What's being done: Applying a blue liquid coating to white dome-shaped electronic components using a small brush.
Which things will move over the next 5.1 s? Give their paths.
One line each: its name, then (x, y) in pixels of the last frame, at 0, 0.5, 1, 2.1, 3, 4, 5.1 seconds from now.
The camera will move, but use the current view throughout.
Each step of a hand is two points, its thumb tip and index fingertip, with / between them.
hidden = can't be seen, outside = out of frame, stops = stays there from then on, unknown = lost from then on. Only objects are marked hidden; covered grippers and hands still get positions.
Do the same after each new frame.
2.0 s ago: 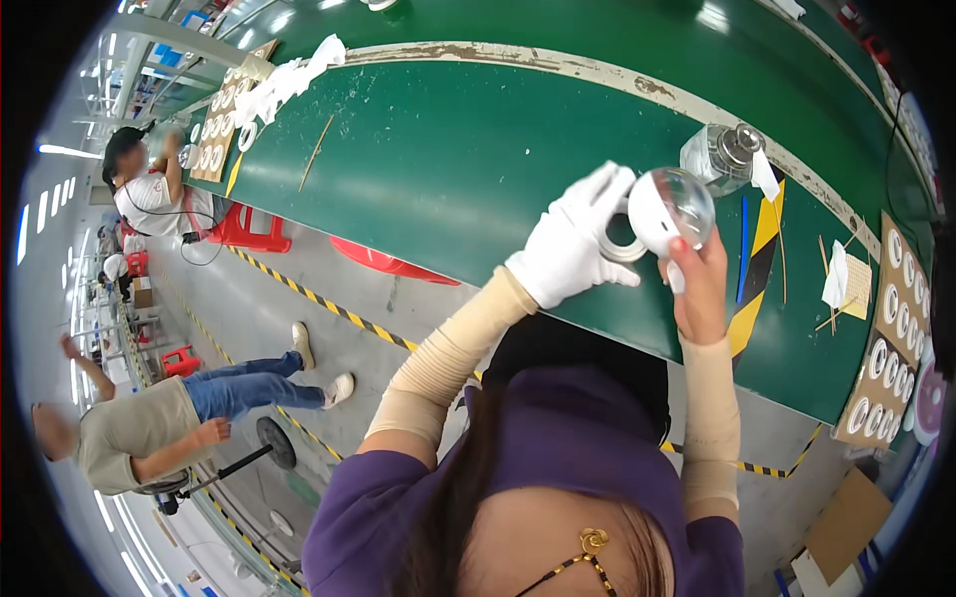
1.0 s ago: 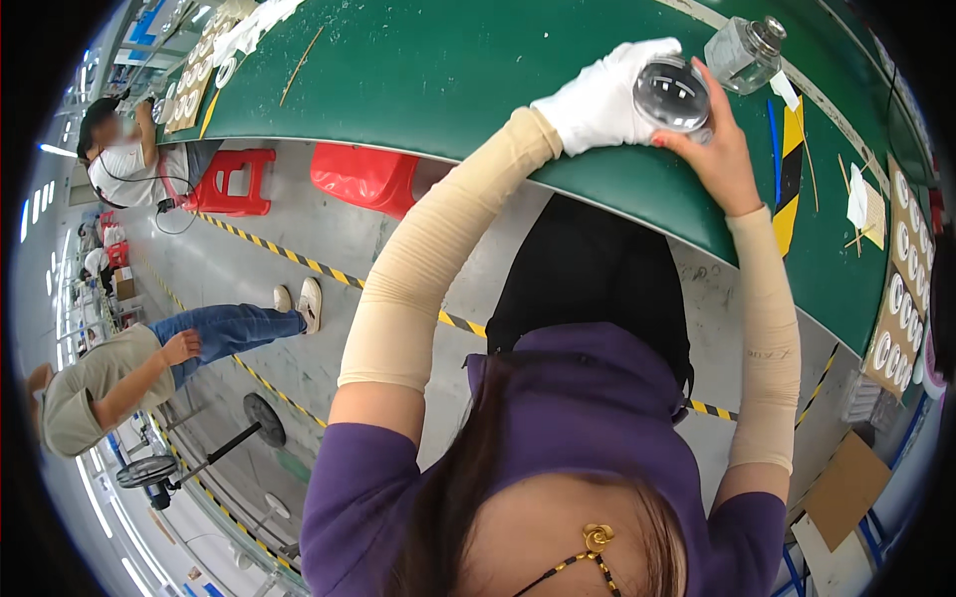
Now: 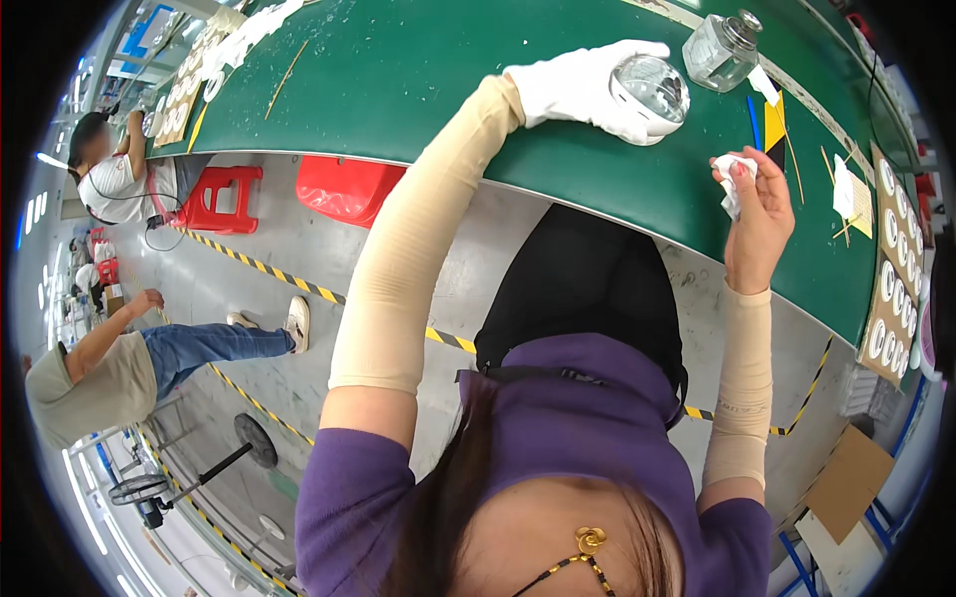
small white wiping cloth: (732, 178) (774, 62) (745, 33) (670, 110) (752, 37) (745, 34) (745, 31)
left hand: (643, 147)/(654, 56) (651, 127)/(675, 61) (650, 144)/(661, 57) (663, 147)/(657, 67) (659, 157)/(660, 63) stops
right hand: (739, 165)/(738, 144) (789, 55)/(787, 39) (756, 43)/(746, 22) (649, 114)/(646, 77) (774, 51)/(769, 43) (766, 41)/(768, 39) (766, 35)/(766, 33)

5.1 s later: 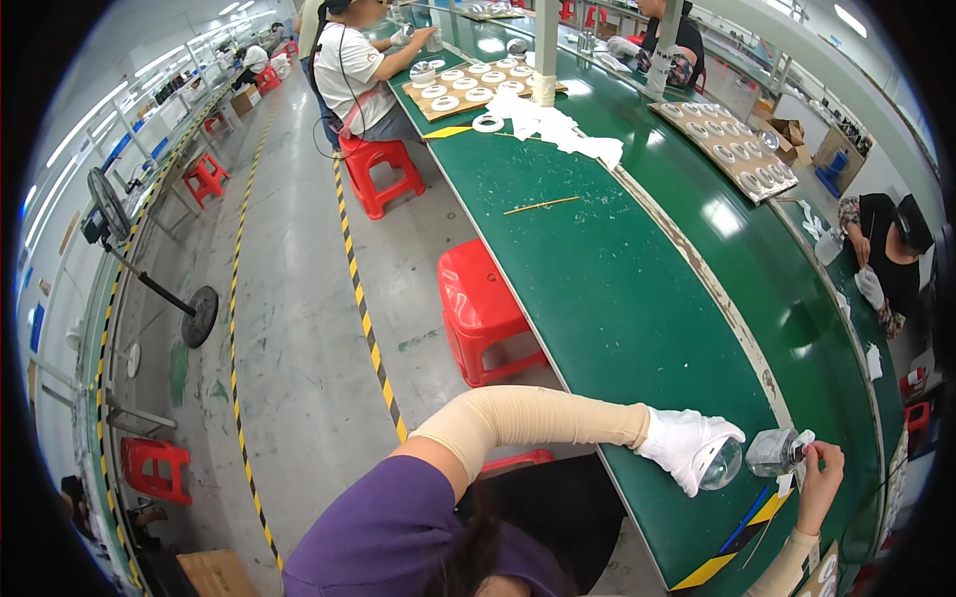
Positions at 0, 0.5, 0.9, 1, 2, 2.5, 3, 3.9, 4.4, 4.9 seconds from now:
small white wiping cloth: (805, 440) (807, 440) (805, 441) (805, 441) (812, 431) (769, 444) (718, 455) (710, 475) (715, 467) (747, 441)
left hand: (685, 493)/(737, 435) (684, 493)/(737, 434) (684, 494)/(737, 436) (684, 494)/(737, 436) (682, 486)/(733, 428) (689, 489)/(736, 434) (690, 486)/(728, 444) (692, 489)/(739, 438) (704, 488)/(729, 443) (702, 485)/(736, 446)
right hand: (815, 450)/(817, 448) (815, 449)/(817, 449) (814, 452)/(815, 452) (814, 452)/(815, 452) (817, 449)/(818, 447) (700, 467)/(710, 468) (714, 453)/(728, 447) (705, 474)/(713, 474) (708, 463)/(717, 468) (738, 441)/(742, 447)

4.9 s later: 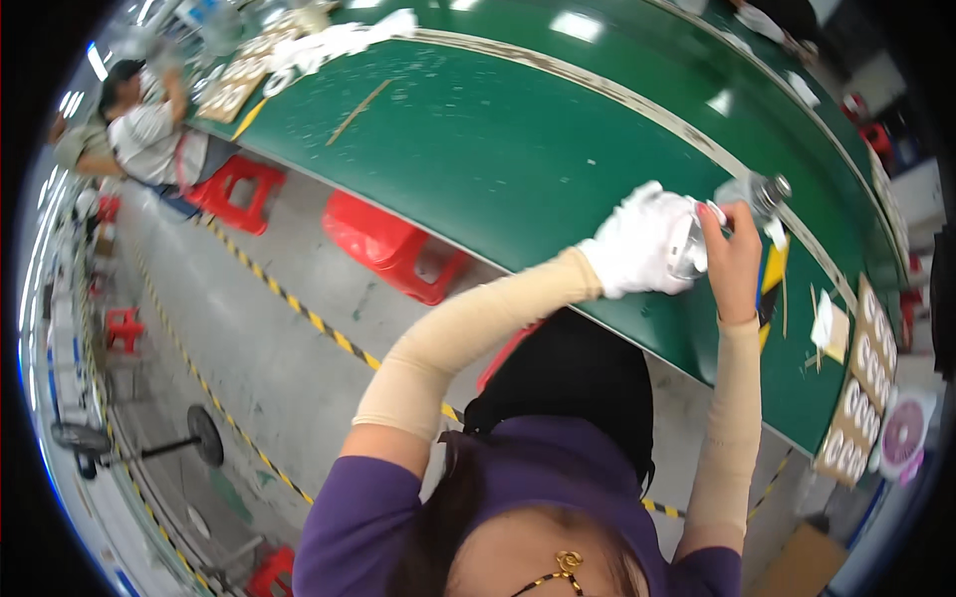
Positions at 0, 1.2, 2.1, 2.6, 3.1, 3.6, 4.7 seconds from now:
small white wiping cloth: (713, 213) (709, 240) (701, 263) (683, 283) (732, 234) (684, 264) (703, 259)
left hand: (692, 280)/(703, 224) (687, 287)/(703, 210) (688, 283)/(702, 221) (681, 293)/(697, 210) (690, 286)/(701, 219) (686, 290)/(695, 203) (687, 274)/(694, 213)
right hand: (702, 218)/(710, 221) (686, 234)/(698, 237) (692, 258)/(699, 258) (682, 275)/(688, 278) (715, 232)/(721, 234) (673, 258)/(686, 259) (681, 252)/(692, 247)

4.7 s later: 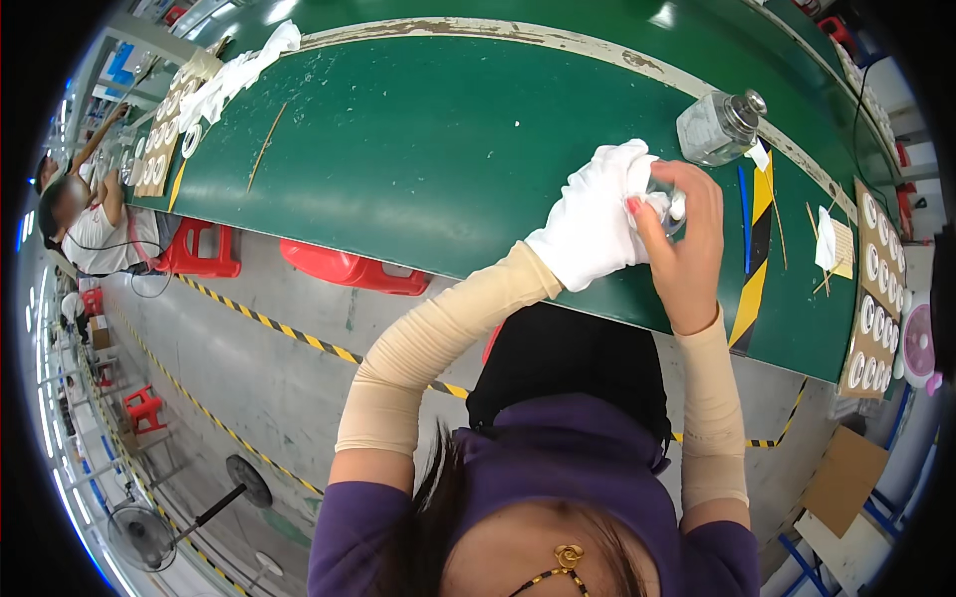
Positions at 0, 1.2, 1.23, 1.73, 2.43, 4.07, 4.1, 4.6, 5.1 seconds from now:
white and clear dome-shaped component: (659, 200) (642, 190) (642, 190) (657, 195) (659, 194) (653, 201) (652, 201) (644, 199) (651, 194)
small white wiping cloth: (668, 206) (652, 223) (653, 218) (660, 220) (659, 215) (678, 215) (669, 227) (689, 182) (704, 213)
left hand: (655, 221)/(646, 149) (656, 234)/(634, 146) (656, 234)/(635, 146) (657, 236)/(639, 147) (661, 233)/(646, 150) (658, 234)/(648, 155) (654, 232)/(649, 155) (639, 244)/(625, 140) (649, 236)/(655, 147)
right hand: (638, 202)/(651, 194) (631, 205)/(650, 201) (633, 207)/(652, 203) (655, 240)/(655, 222) (642, 207)/(654, 200) (662, 204)/(666, 203) (655, 210)/(663, 207) (694, 169)/(687, 168) (722, 216)/(710, 197)

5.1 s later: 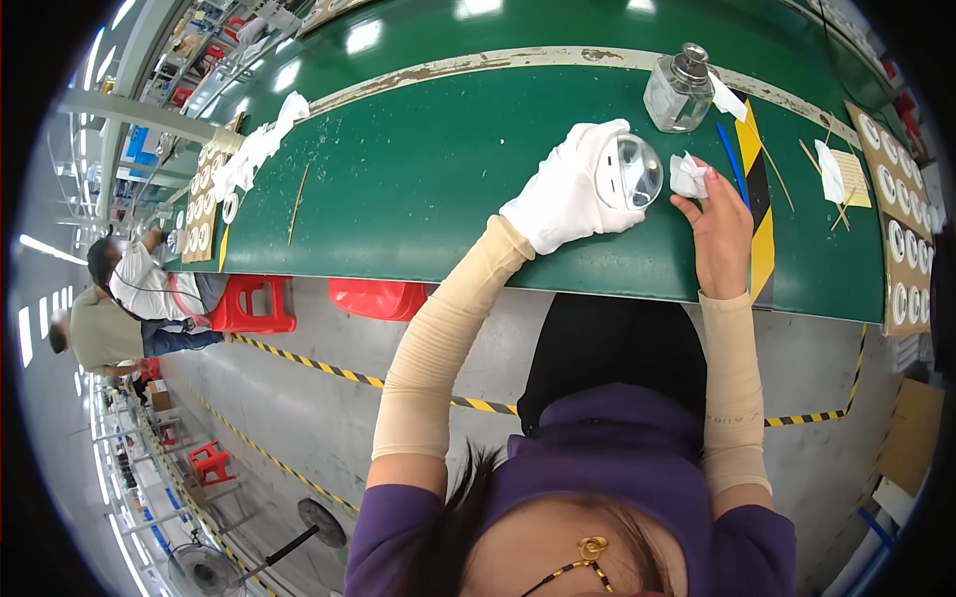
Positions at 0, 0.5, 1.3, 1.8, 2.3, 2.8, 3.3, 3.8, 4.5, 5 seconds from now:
white and clear dome-shaped component: (629, 172) (629, 171) (632, 165) (637, 165) (642, 156) (644, 152) (642, 151) (617, 151) (629, 174) (627, 173)
small white wiping cloth: (687, 176) (651, 199) (647, 197) (638, 156) (639, 145) (637, 144) (636, 144) (654, 166) (681, 200) (645, 196)
left hand: (638, 212)/(620, 128) (643, 229)/(615, 130) (642, 213)/(620, 134) (650, 207)/(629, 142) (657, 202)/(634, 140) (655, 202)/(633, 137) (656, 198)/(631, 133) (641, 196)/(621, 165) (638, 216)/(613, 128) (640, 220)/(616, 131)
right hand: (704, 174)/(690, 160) (638, 207)/(648, 190) (628, 200)/(639, 192) (643, 164)/(649, 164) (642, 159)/(653, 160) (643, 152)/(656, 159) (638, 148)/(649, 153) (619, 165)/(628, 160) (688, 180)/(682, 157) (625, 203)/(629, 181)

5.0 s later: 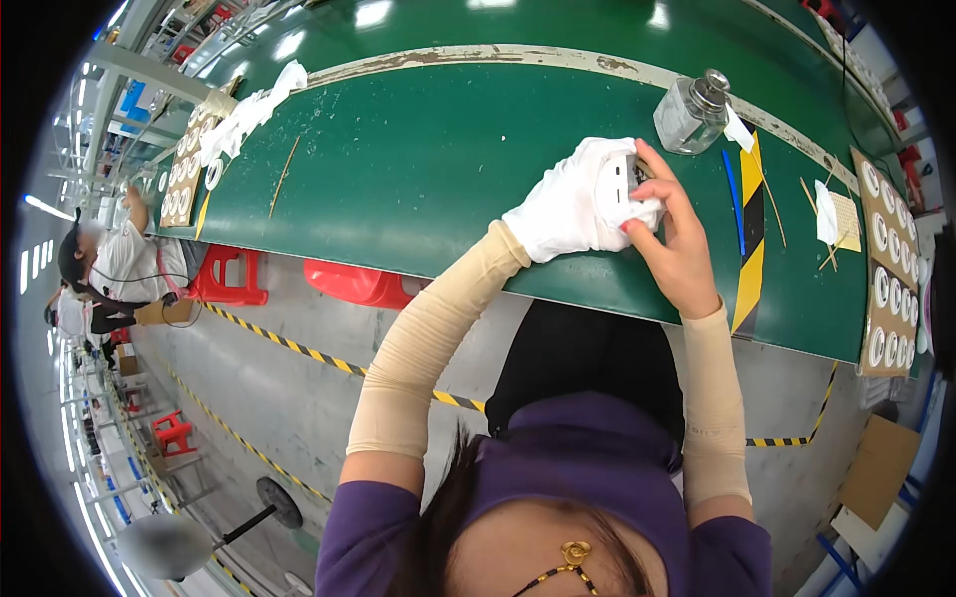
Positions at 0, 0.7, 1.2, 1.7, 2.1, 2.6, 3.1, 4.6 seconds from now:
small white wiping cloth: (645, 213) (683, 184) (656, 226) (673, 225) (666, 234) (659, 220) (683, 224) (760, 158)
thin blue stick tool: (735, 200) (735, 200) (735, 200) (735, 200) (735, 200) (735, 200) (735, 200) (703, 239)
right hand: (623, 217)/(632, 196) (691, 155)/(691, 155) (636, 224)/(651, 212) (653, 209)/(663, 213) (647, 223)/(660, 216) (637, 210)/(654, 210) (681, 197)/(685, 191) (691, 228)/(689, 212)

